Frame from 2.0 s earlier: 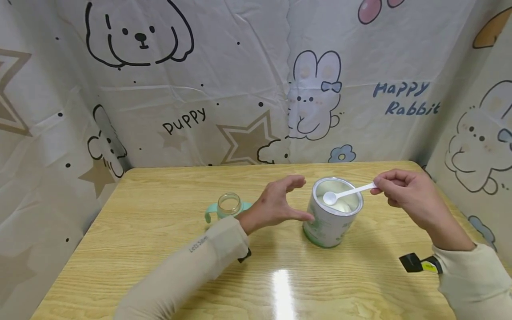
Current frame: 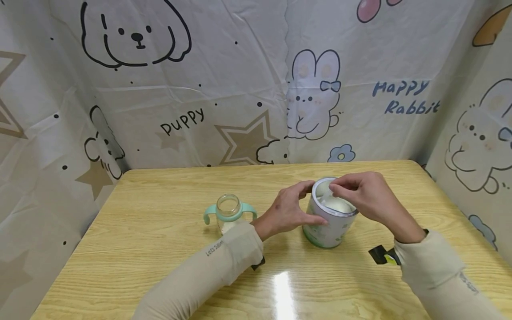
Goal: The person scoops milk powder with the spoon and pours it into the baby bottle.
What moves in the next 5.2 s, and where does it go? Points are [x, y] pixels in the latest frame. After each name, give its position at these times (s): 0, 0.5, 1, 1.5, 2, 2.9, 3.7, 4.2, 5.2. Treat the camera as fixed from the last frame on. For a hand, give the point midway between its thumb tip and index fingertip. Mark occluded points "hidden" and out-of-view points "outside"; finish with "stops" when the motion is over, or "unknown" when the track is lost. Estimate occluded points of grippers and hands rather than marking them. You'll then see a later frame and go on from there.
white plastic measuring spoon: [326, 196] [335, 196] [347, 189] [351, 190] [348, 185] [333, 179] [312, 176] [302, 176] [278, 179]
right hand: [327, 188] [341, 183] [366, 180] [371, 182] [370, 177] [354, 171] [334, 167] [323, 166] [299, 168]

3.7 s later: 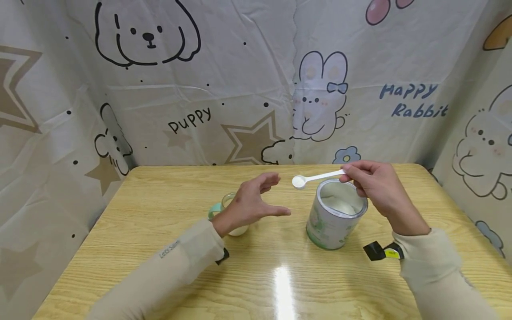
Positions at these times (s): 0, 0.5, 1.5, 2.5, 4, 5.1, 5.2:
white plastic measuring spoon: [318, 177] [307, 176] [283, 179] [263, 183] [247, 198] [256, 191] [257, 190]
left hand: [284, 192] [272, 190] [250, 193] [238, 201] [237, 203] [240, 197] [240, 196]
right hand: [340, 168] [329, 167] [305, 168] [282, 172] [262, 195] [275, 183] [277, 182]

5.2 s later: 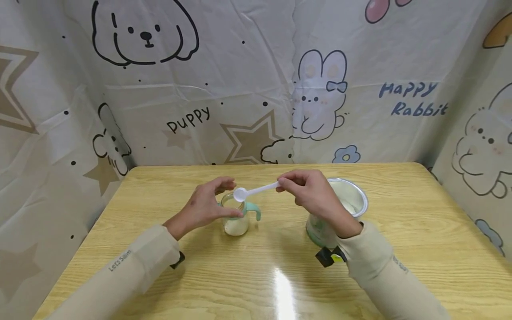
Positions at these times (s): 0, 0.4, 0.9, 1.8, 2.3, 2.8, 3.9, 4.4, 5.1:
white plastic measuring spoon: [257, 190] [268, 185] [284, 182] [309, 181] [317, 181] [326, 181] [347, 182] [351, 188] [350, 195]
left hand: [239, 195] [244, 191] [256, 191] [277, 190] [285, 191] [295, 192] [315, 196] [321, 198] [327, 202]
right hand: [277, 181] [288, 177] [305, 174] [331, 172] [339, 172] [348, 173] [371, 174] [371, 178] [362, 182]

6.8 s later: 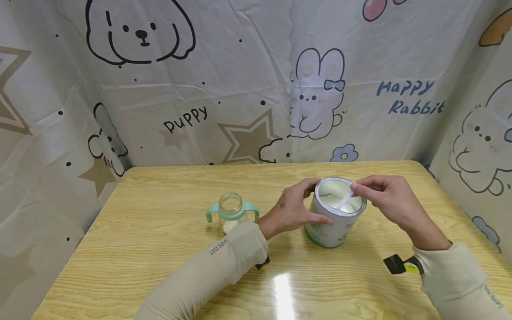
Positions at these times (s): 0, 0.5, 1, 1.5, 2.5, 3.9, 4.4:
white plastic measuring spoon: [345, 200] [351, 189] [351, 190] [352, 186] [346, 178] [321, 171] [307, 171]
left hand: [326, 199] [326, 199] [326, 199] [321, 197] [301, 193] [276, 186] [265, 186]
right hand: [349, 186] [365, 173] [367, 174] [368, 170] [362, 163] [337, 157] [323, 156]

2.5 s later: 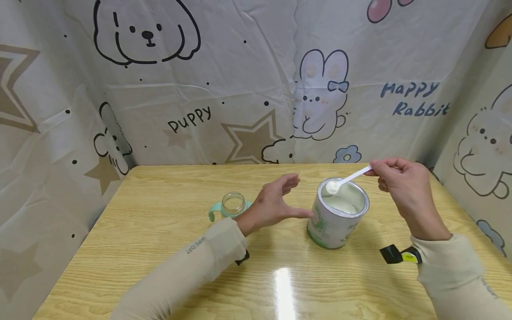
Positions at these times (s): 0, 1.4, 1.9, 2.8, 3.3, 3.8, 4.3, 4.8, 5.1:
white plastic measuring spoon: [349, 179] [324, 172] [310, 172] [285, 174] [275, 174] [266, 175] [257, 179] [250, 186] [247, 191]
left hand: [304, 193] [278, 186] [268, 186] [249, 190] [242, 196] [241, 200] stops
right hand: [366, 165] [340, 158] [326, 157] [302, 158] [291, 161] [283, 163] [274, 166] [265, 175] [260, 181]

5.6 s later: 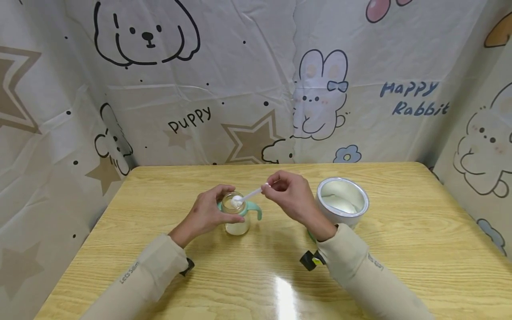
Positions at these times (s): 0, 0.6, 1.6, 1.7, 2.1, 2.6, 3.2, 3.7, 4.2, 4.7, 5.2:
white plastic measuring spoon: [250, 196] [250, 197] [251, 196] [251, 195] [259, 188] [273, 184] [293, 182] [307, 183] [316, 181] [330, 181] [341, 182]
left hand: [240, 202] [240, 203] [241, 203] [241, 202] [241, 197] [248, 194] [259, 191] [267, 191] [276, 192] [286, 193] [298, 196]
right hand: [264, 188] [267, 195] [267, 193] [268, 191] [278, 183] [294, 178] [313, 176] [328, 177] [338, 175] [350, 176] [364, 175]

